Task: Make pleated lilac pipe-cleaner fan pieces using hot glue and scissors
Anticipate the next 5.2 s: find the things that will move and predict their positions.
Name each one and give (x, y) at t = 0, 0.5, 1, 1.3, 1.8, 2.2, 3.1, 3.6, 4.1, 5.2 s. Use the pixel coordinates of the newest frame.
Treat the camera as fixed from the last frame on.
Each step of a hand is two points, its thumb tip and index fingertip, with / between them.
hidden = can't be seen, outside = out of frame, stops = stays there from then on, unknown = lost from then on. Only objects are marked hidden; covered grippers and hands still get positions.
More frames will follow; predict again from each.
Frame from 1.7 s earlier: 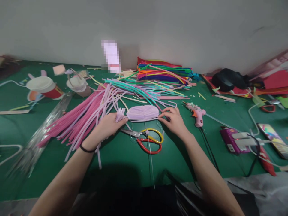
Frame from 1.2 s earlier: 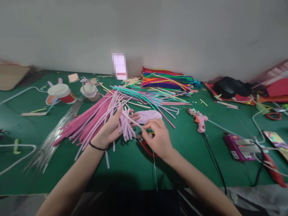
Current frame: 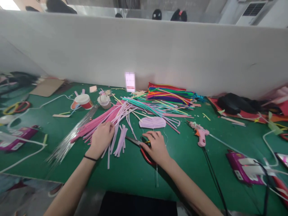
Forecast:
long lilac pipe cleaner: (113, 133) (171, 125) (201, 119) (196, 121) (193, 121) (172, 126) (157, 130) (163, 129) (160, 129) (158, 130)
left hand: (114, 126)/(113, 129) (144, 137)/(144, 140) (131, 124)/(128, 125) (128, 111)/(127, 113) (143, 122)/(142, 120) (148, 132)/(148, 132) (140, 123)/(140, 125) (142, 122)/(142, 122) (139, 124)/(139, 124) (145, 127)/(146, 127)
right hand: (142, 143)/(143, 136) (165, 125)/(161, 126) (180, 120)/(172, 123) (179, 121)/(171, 124) (186, 120)/(178, 125) (172, 123)/(169, 127) (154, 134)/(153, 134) (156, 131)/(153, 131) (154, 133)/(153, 132) (152, 134)/(150, 133)

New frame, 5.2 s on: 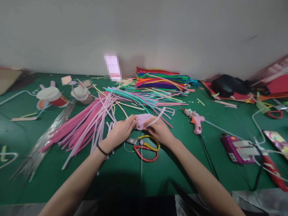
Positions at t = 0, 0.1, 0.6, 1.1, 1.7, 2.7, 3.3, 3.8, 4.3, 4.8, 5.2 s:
lilac pipe-cleaner fan on wire frame: (143, 121) (143, 122) (140, 122) (141, 122) (142, 121) (141, 121) (141, 115) (142, 115) (141, 106) (133, 131) (130, 131)
long lilac pipe cleaner: (151, 123) (151, 123) (149, 121) (146, 117) (138, 115) (125, 122) (121, 117) (121, 117) (123, 115) (140, 157) (147, 148)
left hand: (135, 122)/(136, 122) (136, 121)/(137, 121) (136, 123)/(136, 125) (140, 128)/(141, 128) (140, 128)/(140, 130) (139, 126)/(139, 126) (129, 120)/(126, 120) (129, 119)/(125, 119) (124, 118)/(122, 108) (133, 125)/(137, 122) (134, 120)/(134, 118)
right hand: (144, 129)/(142, 128) (144, 129)/(141, 128) (142, 129)/(142, 128) (143, 127)/(141, 129) (143, 126)/(140, 127) (144, 124)/(144, 126) (153, 118)/(155, 121) (154, 118)/(155, 120) (157, 115)/(156, 115) (143, 119)/(144, 119) (134, 115)/(137, 117)

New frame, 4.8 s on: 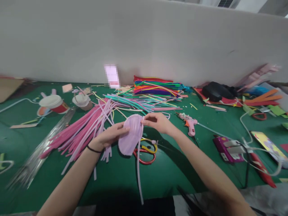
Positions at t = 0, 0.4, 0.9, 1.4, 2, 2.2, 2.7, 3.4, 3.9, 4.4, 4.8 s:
lilac pipe-cleaner fan on wire frame: (131, 134) (129, 134) (125, 131) (125, 130) (120, 126) (120, 126) (118, 133) (106, 148) (115, 148) (126, 137) (127, 136)
long lilac pipe cleaner: (138, 159) (144, 150) (143, 142) (144, 143) (131, 127) (138, 139) (130, 154) (110, 173) (115, 172) (117, 174) (122, 173)
scissors with red and yellow handles: (144, 149) (144, 149) (144, 149) (144, 149) (144, 149) (144, 149) (144, 149) (144, 149) (146, 125) (148, 122) (148, 122)
left hand: (131, 129)/(135, 126) (132, 124)/(132, 122) (126, 121)/(127, 119) (126, 121)/(125, 118) (121, 119)/(119, 114) (124, 120)/(121, 116) (127, 125)/(125, 117) (119, 138)/(122, 119) (129, 141)/(130, 123) (130, 161)/(137, 146) (131, 164)/(136, 145)
right hand: (141, 122)/(142, 123) (132, 119)/(134, 121) (130, 117)/(134, 122) (129, 114)/(134, 117) (128, 119)/(124, 119) (130, 120)/(126, 119) (134, 112)/(134, 113) (134, 138)/(135, 134) (145, 135)/(147, 123) (138, 137)/(139, 133) (136, 140)/(139, 134)

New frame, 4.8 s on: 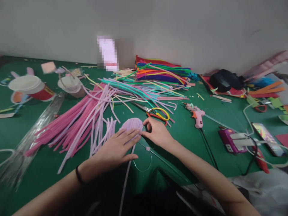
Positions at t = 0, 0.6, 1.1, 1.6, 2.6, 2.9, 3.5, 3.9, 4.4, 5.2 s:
lilac pipe-cleaner fan on wire frame: (131, 128) (131, 126) (132, 127) (131, 128) (131, 129) (132, 129) (131, 128) (131, 127) (131, 128) (120, 145)
long lilac pipe cleaner: (128, 168) (129, 165) (129, 169) (117, 168) (116, 167) (116, 168) (120, 168) (122, 169) (121, 170) (119, 172)
left hand: (137, 158)/(142, 137) (139, 152)/(142, 138) (140, 151)/(142, 139) (135, 146)/(141, 139) (133, 145)/(142, 135) (133, 144)/(142, 137) (140, 151)/(143, 137) (140, 152)/(143, 138) (137, 148)/(142, 137) (134, 132)/(131, 120)
right hand: (141, 133)/(144, 126) (143, 128)/(145, 123) (146, 128)/(143, 127) (146, 131)/(141, 126) (143, 133)/(142, 132) (146, 128)/(146, 125) (145, 126)/(145, 127) (145, 130)/(143, 130) (145, 139)/(140, 130) (140, 132)/(142, 132)

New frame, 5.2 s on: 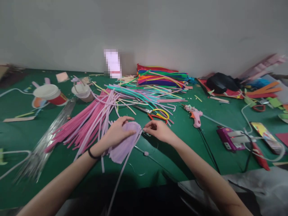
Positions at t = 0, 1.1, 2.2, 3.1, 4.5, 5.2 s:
lilac pipe-cleaner fan on wire frame: (125, 143) (139, 107) (140, 111) (131, 89) (137, 95) (135, 98)
long lilac pipe cleaner: (124, 166) (155, 133) (154, 134) (136, 80) (152, 81) (147, 90)
left hand: (137, 131)/(134, 120) (155, 89)/(149, 92) (154, 92)/(149, 95) (119, 62)/(117, 58) (130, 68)/(125, 70) (132, 73)/(127, 73)
right hand: (142, 131)/(144, 131) (152, 93)/(153, 95) (154, 94)/(153, 98) (152, 91)/(152, 90) (161, 80)/(160, 86) (155, 89)/(154, 93)

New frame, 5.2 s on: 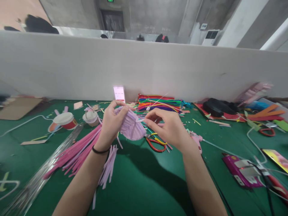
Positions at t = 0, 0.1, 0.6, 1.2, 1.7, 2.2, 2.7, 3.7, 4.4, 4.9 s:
lilac pipe-cleaner fan on wire frame: (131, 125) (131, 125) (127, 121) (123, 119) (123, 119) (130, 121) (129, 120) (138, 125) stops
long lilac pipe cleaner: (141, 120) (140, 119) (145, 106) (142, 110) (141, 116) (137, 113) (135, 112) hidden hidden hidden
left hand: (130, 107)/(126, 107) (128, 105)/(124, 106) (117, 101)/(118, 103) (109, 98)/(114, 99) (106, 97)/(105, 102) (115, 101)/(113, 105) (117, 107)/(115, 110) (143, 116)/(140, 115) (143, 119)/(141, 117) (140, 117)/(138, 117)
right hand: (145, 120)/(145, 122) (146, 119)/(145, 121) (161, 107)/(160, 97) (152, 120)/(153, 122) (152, 130)/(151, 128) (143, 118)/(143, 117) (142, 114)/(143, 115) (143, 117)/(145, 117) (142, 115)/(145, 116) (148, 115)/(151, 116)

